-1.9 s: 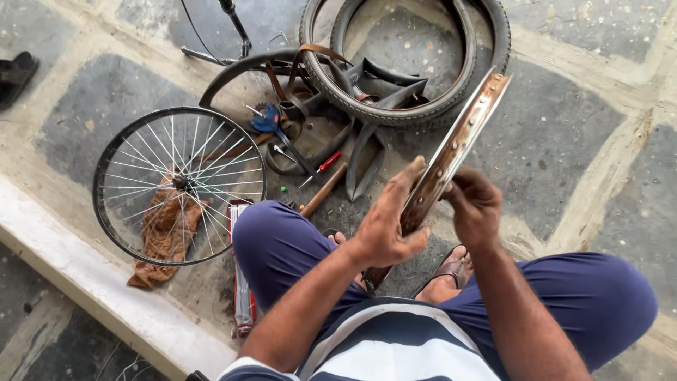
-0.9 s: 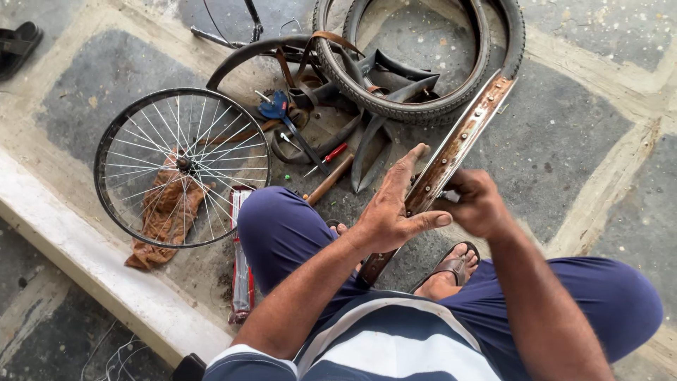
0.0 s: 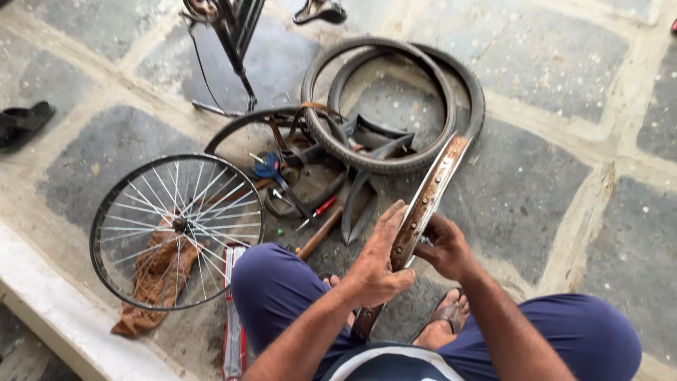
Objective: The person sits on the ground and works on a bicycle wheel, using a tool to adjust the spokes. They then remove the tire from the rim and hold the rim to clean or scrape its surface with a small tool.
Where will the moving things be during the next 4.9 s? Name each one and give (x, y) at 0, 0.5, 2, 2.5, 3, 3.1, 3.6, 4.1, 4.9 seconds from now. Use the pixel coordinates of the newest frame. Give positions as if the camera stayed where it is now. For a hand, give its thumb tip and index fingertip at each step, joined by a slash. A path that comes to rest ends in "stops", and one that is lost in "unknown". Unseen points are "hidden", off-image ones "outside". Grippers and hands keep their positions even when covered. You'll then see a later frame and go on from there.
left hand: (409, 273)/(403, 205) (410, 276)/(404, 207) (431, 274)/(399, 208) (427, 273)/(396, 207) (427, 274)/(395, 208) (426, 274)/(395, 208) (426, 273)/(396, 210) (427, 274)/(394, 208) (429, 278)/(396, 210)
right hand: (410, 247)/(408, 220) (427, 230)/(414, 224) (418, 233)/(427, 218) (428, 232)/(412, 218) (416, 229)/(434, 236) (418, 232)/(429, 230) (413, 245)/(413, 224) (426, 238)/(422, 229) (420, 234)/(438, 239)

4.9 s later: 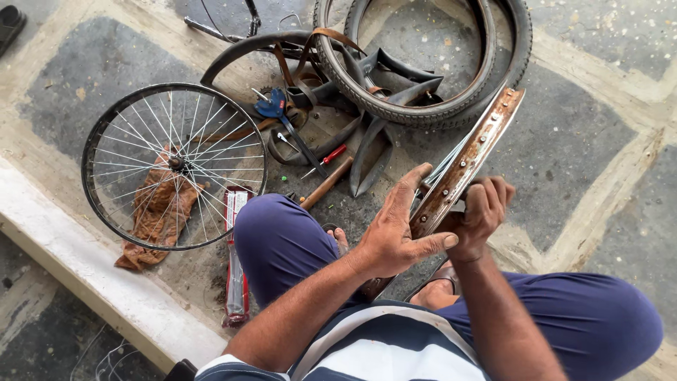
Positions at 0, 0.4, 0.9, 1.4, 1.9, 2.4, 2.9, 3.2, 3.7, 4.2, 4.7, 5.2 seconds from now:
small metal spoke wrench: (458, 206) (460, 205) (463, 203) (457, 200) (452, 198) (447, 196) (447, 205) (451, 205) (452, 203) (453, 201) (454, 206) (456, 211)
left hand: (453, 243)/(420, 165) (449, 243)/(423, 166) (452, 242)/(421, 168) (464, 183)/(452, 101) (425, 235)/(414, 161) (443, 241)/(414, 162) (441, 243)/(423, 168) (442, 246)/(424, 168) (443, 244)/(421, 167) (444, 244)/(422, 168) (445, 244)/(429, 170) (454, 197)/(445, 113)
right hand: (443, 193)/(463, 199) (455, 196)/(438, 181) (441, 183)/(459, 182) (447, 193)/(443, 200) (436, 192)/(434, 181) (428, 183)/(443, 184) (452, 198)/(429, 187) (429, 191)/(444, 175) (421, 196)/(418, 181) (429, 193)/(445, 192) (442, 206)/(427, 187) (439, 198)/(462, 176)

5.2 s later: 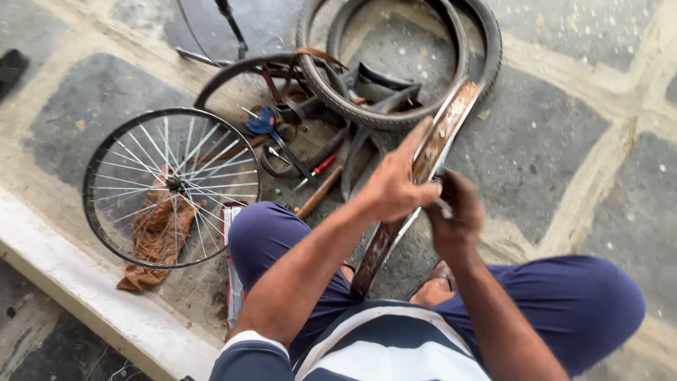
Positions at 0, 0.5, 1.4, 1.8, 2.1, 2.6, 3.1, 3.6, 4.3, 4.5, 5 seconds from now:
left hand: (437, 193)/(424, 115) (428, 233)/(408, 165) (433, 230)/(408, 165) (434, 232)/(411, 165) (433, 231)/(411, 163) (429, 231)/(408, 165) (430, 232)/(408, 166) (433, 232)/(411, 166) (431, 234)/(408, 169) (439, 206)/(413, 134) (414, 233)/(406, 158)
right hand: (426, 196)/(446, 174) (433, 185)/(418, 178) (430, 206)/(414, 182) (414, 207)/(412, 193) (417, 194)/(412, 182) (419, 202)/(426, 175) (426, 198)/(424, 185) (424, 191)/(442, 186) (421, 191)/(439, 187) (433, 205)/(429, 194) (429, 194)/(430, 181)

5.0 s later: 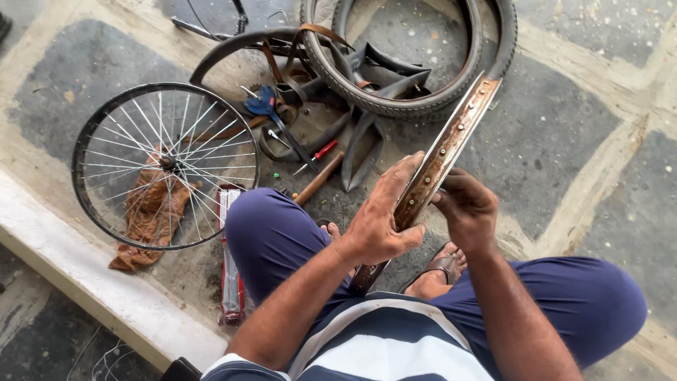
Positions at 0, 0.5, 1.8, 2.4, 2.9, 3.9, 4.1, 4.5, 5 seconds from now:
small metal spoke wrench: (439, 195) (434, 194) hidden (444, 182) (442, 185) (438, 192) (448, 181) (437, 194) (426, 208)
left hand: (418, 231)/(414, 153) (431, 227)/(409, 153) (426, 227)/(409, 156) (431, 217)/(415, 148) (433, 218)/(417, 146) (436, 221)/(420, 148) (433, 221)/(415, 150) (449, 183)/(433, 111) (424, 214)/(422, 141)
right hand: (434, 190)/(436, 177) (414, 187)/(437, 188) (405, 189)/(402, 176) (418, 187)/(425, 162) (436, 181)/(434, 168) (440, 178)/(428, 160) (425, 191)/(426, 162) (438, 186)/(432, 170) (415, 219)/(409, 201)

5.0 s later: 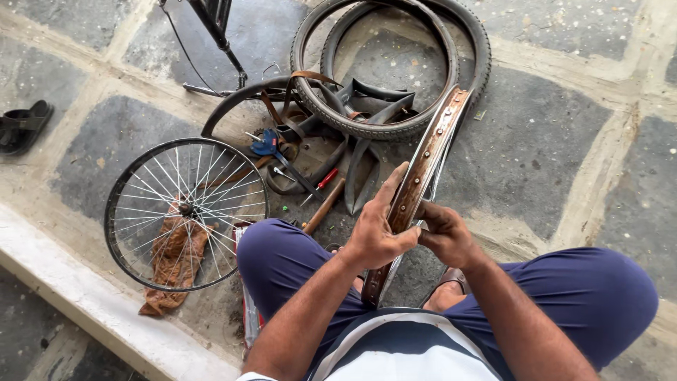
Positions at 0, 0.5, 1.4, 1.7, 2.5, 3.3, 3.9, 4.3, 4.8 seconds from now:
small metal spoke wrench: (422, 224) (433, 214) (431, 210) (432, 210) (433, 211) (437, 204) (434, 205) stops
left hand: (416, 230)/(403, 162) (408, 249)/(399, 182) (419, 245)/(397, 181) (419, 245)/(396, 181) (422, 249)/(399, 182) (418, 247)/(390, 182) (431, 202)/(418, 133) (414, 243)/(399, 172) (418, 240)/(396, 171)
right hand: (413, 236)/(405, 219) (428, 217)/(429, 207) (414, 208)/(418, 199) (423, 206)/(410, 190) (423, 212)/(412, 197) (414, 220)/(411, 196) (433, 210)/(426, 205) (426, 204)/(423, 189) (413, 196)/(427, 190)

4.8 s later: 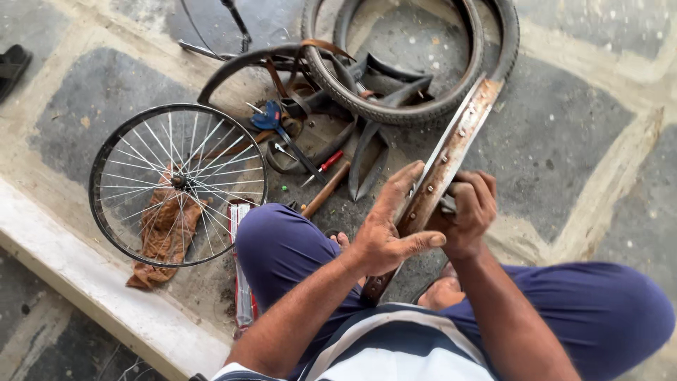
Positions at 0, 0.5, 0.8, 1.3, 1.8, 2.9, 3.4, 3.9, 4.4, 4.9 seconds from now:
left hand: (438, 243)/(417, 166) (441, 243)/(419, 167) (448, 247)/(429, 169) (446, 242)/(424, 166) (444, 239)/(420, 167) (447, 238)/(425, 167) (444, 238)/(422, 168) (444, 198)/(436, 122) (427, 245)/(422, 171) (434, 246)/(416, 174)
right hand: (430, 192)/(446, 187) (443, 209)/(434, 174) (443, 209)/(443, 167) (438, 200)/(452, 195) (433, 205)/(435, 179) (441, 196)/(442, 184) (432, 189)/(442, 173) (451, 195)/(446, 186) (450, 203)/(443, 191) (421, 207)/(436, 195)

